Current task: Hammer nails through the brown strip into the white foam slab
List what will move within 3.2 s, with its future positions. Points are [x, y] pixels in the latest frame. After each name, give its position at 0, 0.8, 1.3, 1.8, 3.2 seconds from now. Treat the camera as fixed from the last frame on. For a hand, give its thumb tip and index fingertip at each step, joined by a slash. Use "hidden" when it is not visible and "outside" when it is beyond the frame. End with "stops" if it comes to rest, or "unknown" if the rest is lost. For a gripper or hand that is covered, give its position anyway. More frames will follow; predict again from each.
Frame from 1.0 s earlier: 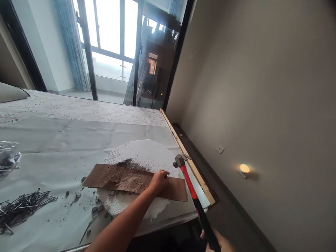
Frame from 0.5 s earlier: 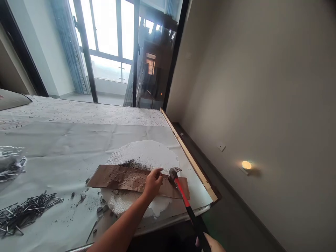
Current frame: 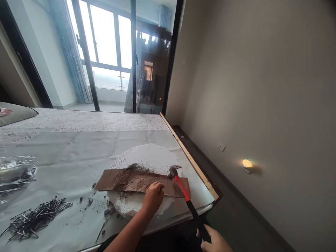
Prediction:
claw hammer with red and black handle: [188, 201] [168, 158] [168, 159] stops
left hand: [160, 190]/[165, 190] [162, 202]/[168, 202] [161, 192]/[166, 190] [161, 188]/[160, 182] [158, 188]/[158, 179]
right hand: [201, 245]/[198, 238] [179, 170]/[180, 166] [177, 169]/[177, 166] [168, 173]/[168, 174] [155, 183]/[156, 181]

